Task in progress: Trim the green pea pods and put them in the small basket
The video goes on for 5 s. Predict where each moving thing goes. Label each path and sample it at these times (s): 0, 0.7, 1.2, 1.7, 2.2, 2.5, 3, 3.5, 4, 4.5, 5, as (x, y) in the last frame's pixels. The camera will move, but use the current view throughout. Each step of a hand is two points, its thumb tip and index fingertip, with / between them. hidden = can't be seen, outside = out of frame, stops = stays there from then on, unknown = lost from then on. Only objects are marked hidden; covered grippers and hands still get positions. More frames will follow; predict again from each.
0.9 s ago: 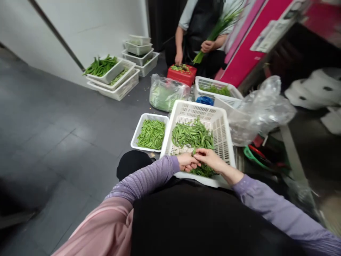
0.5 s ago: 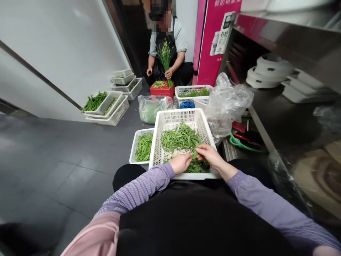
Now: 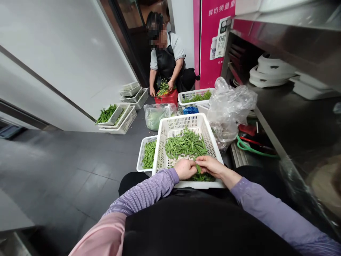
bunch of trimmed green pea pods: (198, 169) (195, 162) (198, 153) (221, 130) (215, 134) (213, 137) (202, 144) (202, 153) (202, 149) (199, 155) (194, 158)
handful of untrimmed green pea pods: hidden hidden hidden hidden hidden hidden (192, 147) (191, 154) (186, 156) (185, 159) (175, 153)
left hand: (190, 164)/(190, 167) (192, 165)/(190, 165) (196, 156)/(199, 161) (202, 155)/(203, 155) (203, 158)/(202, 158) (198, 158)/(199, 156) (195, 151)/(197, 151) (196, 158)/(194, 157) (189, 151)/(186, 152) (193, 151)/(190, 155) (178, 154)/(177, 155)
right hand: (195, 162)/(196, 163) (196, 163)/(197, 169) (200, 151)/(200, 155) (213, 130)/(214, 130) (207, 133)/(208, 135) (205, 135)/(207, 137) (197, 147)/(198, 148) (194, 155)/(196, 154) (197, 150)/(196, 148) (195, 155)/(193, 153) (195, 161)/(192, 161)

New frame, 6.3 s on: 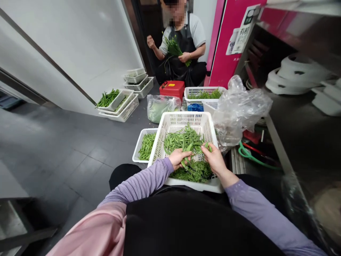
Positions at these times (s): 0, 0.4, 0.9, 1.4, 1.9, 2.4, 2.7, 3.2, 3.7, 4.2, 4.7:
bunch of trimmed green pea pods: (207, 147) (205, 150) (198, 155) (199, 152) (204, 157) (198, 166) (200, 164) (195, 159) (202, 148) (196, 157) (206, 148)
handful of untrimmed green pea pods: (186, 155) (187, 156) (185, 154) (189, 155) (185, 159) (172, 147) (188, 160) (184, 158) (187, 163) (183, 157) (183, 155)
left hand: (190, 152)/(190, 155) (196, 156)/(194, 158) (194, 153)/(190, 157) (194, 157)/(193, 157) (192, 158)/(190, 162) (178, 150)/(178, 151) (193, 164)/(194, 163) (192, 155)/(190, 159) (194, 166)/(191, 168) (192, 155)/(190, 158) (191, 155)/(189, 156)
right hand: (204, 145)/(203, 145) (200, 148)/(199, 151) (191, 159)/(192, 163) (193, 151)/(195, 153) (198, 152)/(197, 151) (195, 161)/(190, 162) (194, 160)/(193, 163) (192, 159)/(193, 164) (196, 148)/(198, 150) (194, 157)/(191, 158) (198, 147)/(202, 149)

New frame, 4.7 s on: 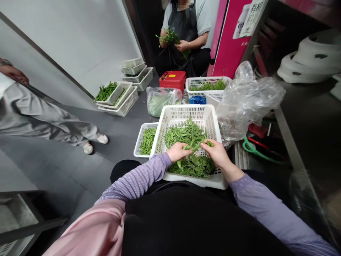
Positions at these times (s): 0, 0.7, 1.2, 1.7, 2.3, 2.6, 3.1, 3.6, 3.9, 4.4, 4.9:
bunch of trimmed green pea pods: (209, 144) (218, 142) (203, 150) (200, 153) (212, 144) (212, 145) (212, 145) (203, 150) (202, 153) (207, 146) (202, 151)
left hand: (193, 151)/(191, 152) (193, 150)/(191, 154) (194, 157)/(196, 145) (193, 151)/(191, 155) (184, 156)/(184, 152) (194, 157)/(193, 162) (191, 155)/(192, 160) (188, 138)/(194, 143) (184, 134)/(193, 136) (191, 147)/(190, 146) (192, 149)/(193, 152)
right hand: (201, 143)/(204, 145) (210, 138)/(212, 142) (194, 151)/(196, 152) (196, 153)/(193, 153) (202, 144)/(201, 144) (203, 145)/(202, 147) (206, 141)/(206, 143) (194, 151)/(194, 150) (197, 145)/(195, 149) (199, 146)/(200, 144) (196, 151)/(197, 151)

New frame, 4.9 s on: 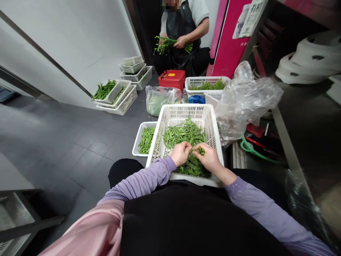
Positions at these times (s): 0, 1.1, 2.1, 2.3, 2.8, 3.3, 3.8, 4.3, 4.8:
bunch of trimmed green pea pods: (201, 151) (200, 152) (209, 146) (210, 145) (201, 157) (209, 152) (200, 150) (198, 153) (207, 146)
left hand: (190, 148)/(191, 151) (191, 148)/(190, 149) (192, 151)/(194, 153) (192, 150)/(193, 155) (190, 158)/(191, 162) (185, 145)/(186, 148) (187, 141)/(188, 145) (188, 153)/(187, 155) (183, 164)/(186, 156)
right hand: (195, 151)/(195, 150) (197, 152)/(193, 150) (200, 145)/(201, 143) (201, 145)/(202, 143) (192, 162)/(194, 165) (204, 144)/(204, 147) (191, 153)/(194, 152) (192, 154)/(192, 153) (197, 146)/(200, 146)

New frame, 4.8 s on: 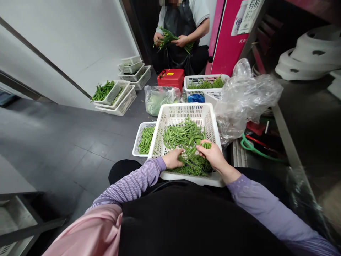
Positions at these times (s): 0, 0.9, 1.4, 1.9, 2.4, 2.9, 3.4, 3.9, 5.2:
bunch of trimmed green pea pods: (206, 146) (231, 136) (204, 141) (197, 150) (207, 145) (196, 153) (219, 139) (200, 147) (209, 147)
left hand: (183, 164)/(185, 155) (180, 159)/(180, 156) (189, 154)/(187, 154) (190, 149)/(190, 150) (181, 160)/(182, 158) (191, 152)/(190, 152) (186, 155)/(184, 154) (190, 155)/(188, 155) (195, 154)/(190, 159)
right hand: (196, 146)/(199, 146) (227, 127)/(226, 130) (196, 144)/(198, 143) (194, 150)/(192, 149) (198, 145)/(198, 144) (195, 152)/(193, 150) (216, 131)/(216, 131) (191, 148)/(195, 148) (208, 136)/(203, 142)

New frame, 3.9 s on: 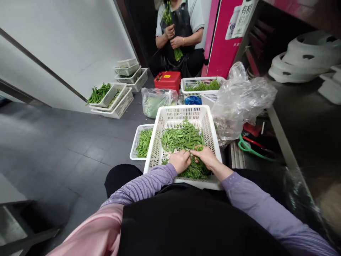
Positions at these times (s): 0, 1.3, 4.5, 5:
bunch of trimmed green pea pods: (198, 150) (208, 150) hidden hidden
left hand: (189, 158)/(187, 158) (194, 158)/(189, 163) (189, 171)/(193, 167) (192, 176)/(190, 174)
right hand: (190, 151)/(193, 151) (206, 139)/(202, 145) unknown

